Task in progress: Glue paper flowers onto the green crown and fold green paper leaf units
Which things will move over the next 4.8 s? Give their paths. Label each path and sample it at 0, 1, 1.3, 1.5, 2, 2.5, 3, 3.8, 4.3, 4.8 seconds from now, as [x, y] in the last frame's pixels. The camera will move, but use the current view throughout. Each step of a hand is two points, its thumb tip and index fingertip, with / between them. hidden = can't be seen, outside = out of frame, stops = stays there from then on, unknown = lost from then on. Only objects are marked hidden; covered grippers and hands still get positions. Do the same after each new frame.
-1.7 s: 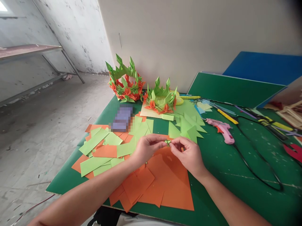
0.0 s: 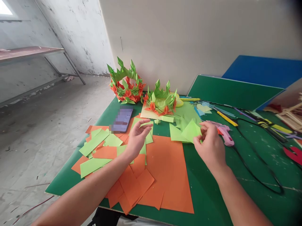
creased green origami sheet: [191, 132] [192, 128] [212, 123] [198, 124] [163, 141] [161, 141] [162, 142] [167, 149] [167, 152] [167, 152]
green paper triangle: [182, 134] [173, 147] [167, 148] [170, 160] [167, 163] stops
left hand: [152, 127]/[151, 122] [170, 151]/[167, 138] [164, 151]/[164, 144] [168, 153]/[167, 155] [162, 137]/[164, 134] [163, 141]/[161, 138] [167, 145]/[165, 145] [168, 147]/[153, 151] [168, 150]/[157, 155] [169, 149]/[156, 155]
right hand: [199, 136]/[199, 126] [201, 137]/[219, 133] [216, 130]/[232, 127] [206, 129]/[217, 127] [176, 143]/[170, 141] [177, 144]/[167, 140] [171, 150]/[169, 152] [168, 146]/[172, 146] [167, 146]/[170, 148] [168, 146]/[170, 150]

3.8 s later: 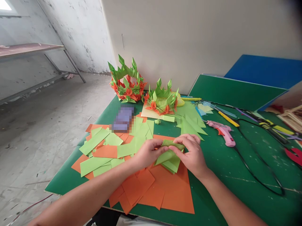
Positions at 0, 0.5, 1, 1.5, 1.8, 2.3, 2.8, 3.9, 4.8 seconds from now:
creased green origami sheet: [170, 149] [170, 152] [170, 152] [171, 142] [170, 142] [170, 142] [175, 146] [168, 144] [173, 136]
left hand: [170, 147]/[155, 150] [170, 149]/[159, 155] [171, 149]/[157, 155] [165, 137]/[168, 144] [166, 138]/[167, 144] [163, 136]/[166, 142] [162, 140]/[164, 145] [171, 147]/[163, 147] [166, 142]/[156, 146]
right hand: [170, 145]/[174, 145] [169, 145]/[172, 148] [170, 146]/[172, 150] [169, 147]/[167, 142] [169, 145]/[169, 149] [167, 145]/[166, 147] [163, 150]/[162, 144] [173, 142]/[175, 148] [181, 136]/[184, 143]

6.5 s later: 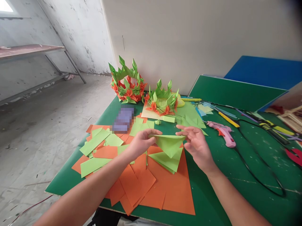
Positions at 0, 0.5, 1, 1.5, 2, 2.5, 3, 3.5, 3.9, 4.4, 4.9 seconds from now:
creased green origami sheet: [170, 144] [174, 148] [194, 131] [185, 138] [173, 145] [171, 136] [174, 144] [174, 146] [171, 141] [171, 144] [169, 144]
green paper triangle: [170, 161] [170, 161] [173, 153] [171, 182] stops
left hand: [160, 139]/[162, 135] [152, 137]/[163, 136] [170, 166]/[178, 160] [164, 139]/[161, 138] [166, 144]/[167, 139] [163, 141]/[166, 142] [167, 145]/[169, 144] [166, 145]/[168, 144] [163, 142]/[166, 142] [166, 144]/[168, 144] [167, 145]/[169, 147]
right hand: [185, 144]/[183, 131] [186, 143]/[184, 143] [203, 135]/[205, 132] [193, 138]/[194, 135] [188, 145]/[182, 146] [179, 142]/[179, 138] [179, 144]/[179, 138] [176, 146]/[176, 142] [174, 147]/[172, 142] [175, 145]/[172, 142] [175, 146]/[173, 147]

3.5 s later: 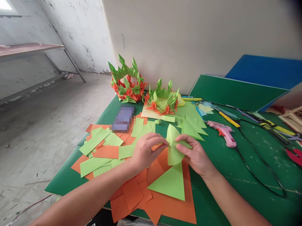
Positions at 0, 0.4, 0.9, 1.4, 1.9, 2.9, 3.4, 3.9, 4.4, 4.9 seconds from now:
creased green origami sheet: [175, 146] [172, 141] [171, 144] [170, 144] [169, 147] [170, 151] [170, 151] [166, 147] [166, 147] [166, 139]
left hand: [166, 145]/[168, 144] [163, 142]/[166, 142] [167, 144]/[169, 144] [168, 146]/[169, 147] [168, 149]/[169, 150] [170, 147]/[169, 145] [171, 145]/[169, 146] [165, 138]/[163, 141] [167, 142]/[166, 144] [165, 139]/[166, 137]
right hand: [176, 146]/[177, 142] [174, 147]/[173, 142] [175, 145]/[173, 142] [175, 146]/[173, 147] [174, 149]/[172, 150] [174, 147]/[173, 147] [174, 146]/[173, 147] [173, 145]/[172, 144] stops

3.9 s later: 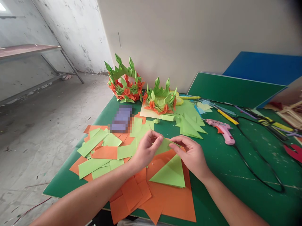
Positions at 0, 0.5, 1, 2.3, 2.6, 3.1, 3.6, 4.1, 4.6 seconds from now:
creased green origami sheet: [164, 146] [164, 147] [163, 138] [164, 145] [169, 142] [169, 143] [167, 145] [166, 146] [164, 149]
left hand: [162, 137]/[161, 140] [164, 142]/[163, 143] [162, 138]/[163, 136] [170, 150]/[169, 145] [166, 148]/[170, 144] [164, 142]/[166, 139] [166, 143]/[165, 142] [168, 144]/[165, 144] [167, 140]/[166, 140]
right hand: [170, 145]/[170, 143] [170, 144]/[170, 144] [171, 142]/[168, 144] [170, 143]/[174, 143] [173, 140]/[176, 140] [172, 146]/[171, 140] [175, 146]/[174, 141] [174, 144]/[174, 142] [174, 146]/[171, 145]

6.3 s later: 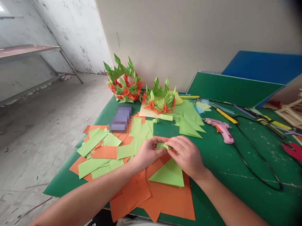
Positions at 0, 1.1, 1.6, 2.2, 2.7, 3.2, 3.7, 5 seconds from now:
creased green origami sheet: [163, 147] [159, 148] [158, 147] [163, 147] [164, 147] [166, 143] [162, 139] [166, 143]
left hand: [168, 150]/[168, 142] [168, 146]/[166, 141] [166, 144]/[164, 139] [168, 148]/[166, 142] [167, 144]/[162, 140] [165, 142]/[165, 141] [161, 138]/[159, 137] [162, 142]/[161, 137]
right hand: [170, 146]/[165, 147] [170, 150]/[160, 143] [170, 150]/[160, 142] [169, 145]/[171, 147] [169, 144]/[169, 146] [177, 138]/[172, 140] [165, 152]/[169, 147] [168, 150]/[172, 149]

